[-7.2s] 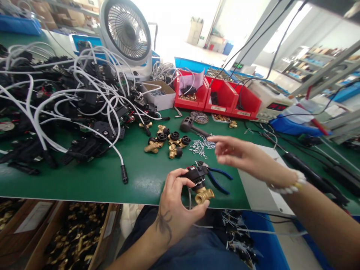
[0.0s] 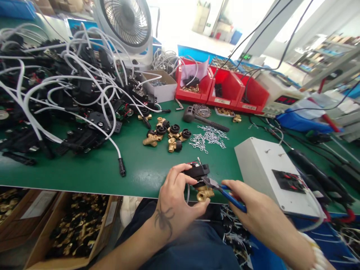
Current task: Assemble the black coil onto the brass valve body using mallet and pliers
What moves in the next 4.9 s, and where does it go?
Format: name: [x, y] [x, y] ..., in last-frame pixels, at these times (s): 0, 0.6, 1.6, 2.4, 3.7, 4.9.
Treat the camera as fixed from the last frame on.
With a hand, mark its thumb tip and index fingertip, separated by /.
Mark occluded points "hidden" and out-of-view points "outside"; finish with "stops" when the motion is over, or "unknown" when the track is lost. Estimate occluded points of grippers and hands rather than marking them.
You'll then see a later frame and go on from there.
blue-handled pliers: [222, 191] [299, 186] [296, 181] [220, 189] [261, 186] hidden
black coil and brass valve assembly: [200, 181] [200, 179] [200, 179] [199, 179] [199, 177] [217, 186]
left hand: [200, 193]/[196, 183] [201, 194]/[195, 183] [200, 193]/[193, 184] [200, 194]/[192, 185] [200, 192]/[191, 176] [225, 215]/[220, 192]
right hand: [241, 190]/[232, 184] [248, 180]/[244, 176] [245, 176]/[241, 172] [237, 182]/[227, 181] [241, 179]/[233, 174] [224, 183]/[216, 161]

